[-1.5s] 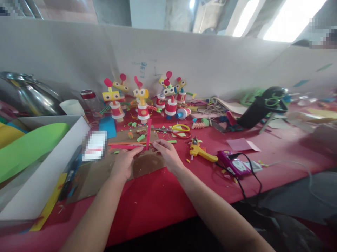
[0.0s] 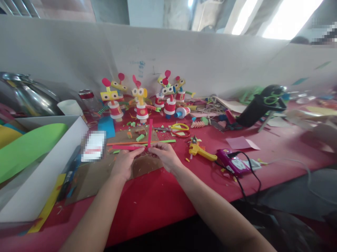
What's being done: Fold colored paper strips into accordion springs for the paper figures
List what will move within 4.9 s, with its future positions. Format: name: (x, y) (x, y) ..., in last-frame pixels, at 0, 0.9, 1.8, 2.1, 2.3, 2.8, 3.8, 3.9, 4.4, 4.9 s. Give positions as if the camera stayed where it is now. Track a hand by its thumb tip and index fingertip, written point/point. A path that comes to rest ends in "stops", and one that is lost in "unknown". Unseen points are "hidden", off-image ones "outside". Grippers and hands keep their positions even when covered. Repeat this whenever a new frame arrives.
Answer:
right hand: (148, 148)/(148, 149) (150, 147)/(148, 149) (148, 149)/(150, 150) (146, 152)/(147, 150) (146, 153)/(145, 151) (147, 149)/(147, 148) (149, 149)/(149, 146) (149, 148)/(149, 145) (148, 147)/(150, 154) (152, 146)/(150, 140)

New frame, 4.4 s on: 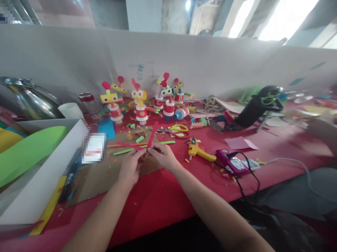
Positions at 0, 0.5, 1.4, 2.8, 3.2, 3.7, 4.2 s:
left hand: (147, 149)/(144, 152) (142, 146)/(140, 147) (147, 149)/(146, 149) (147, 149)/(145, 149) (147, 151)/(145, 151) (144, 151)/(142, 149) (148, 150)/(146, 150)
right hand: (148, 149)/(149, 155) (151, 147)/(149, 141) (148, 148)/(148, 152) (147, 149)/(147, 150) (148, 147)/(151, 153) stops

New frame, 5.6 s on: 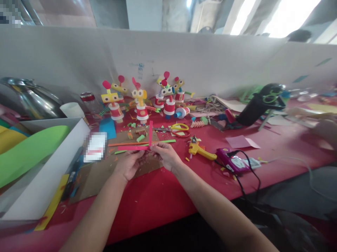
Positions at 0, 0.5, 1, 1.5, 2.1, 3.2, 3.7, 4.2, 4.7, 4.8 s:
right hand: (151, 147)/(152, 149) (149, 148)/(149, 150) (149, 147)/(149, 149) (149, 148)/(150, 150) (147, 149)/(144, 151) (148, 147)/(149, 151) (147, 148)/(147, 152) (148, 146)/(147, 151) (147, 151)/(146, 153) (148, 151)/(147, 154)

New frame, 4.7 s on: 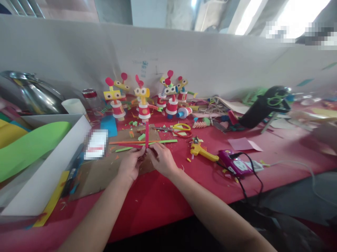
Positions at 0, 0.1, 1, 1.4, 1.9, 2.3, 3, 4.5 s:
right hand: (149, 150)/(148, 152) (149, 150)/(149, 153) (151, 146)/(154, 153) (151, 145)/(151, 151) (155, 142)/(155, 144) (149, 147)/(150, 148) stops

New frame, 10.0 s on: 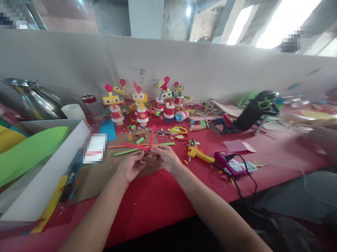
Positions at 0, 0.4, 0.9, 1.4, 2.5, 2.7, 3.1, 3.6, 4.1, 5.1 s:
red paper strips joined into an accordion spring: (150, 149) (149, 151) (148, 153) (147, 149) (143, 150) (145, 149) (146, 150) (146, 150) (147, 150) (149, 149)
right hand: (151, 148)/(152, 150) (150, 151)/(151, 153) (149, 152)/(148, 153) (149, 149)/(148, 151) (143, 154)/(143, 151) (145, 152)/(144, 151) (147, 151)/(145, 150) (146, 152)/(144, 151) (148, 149)/(147, 151) (150, 148)/(149, 150)

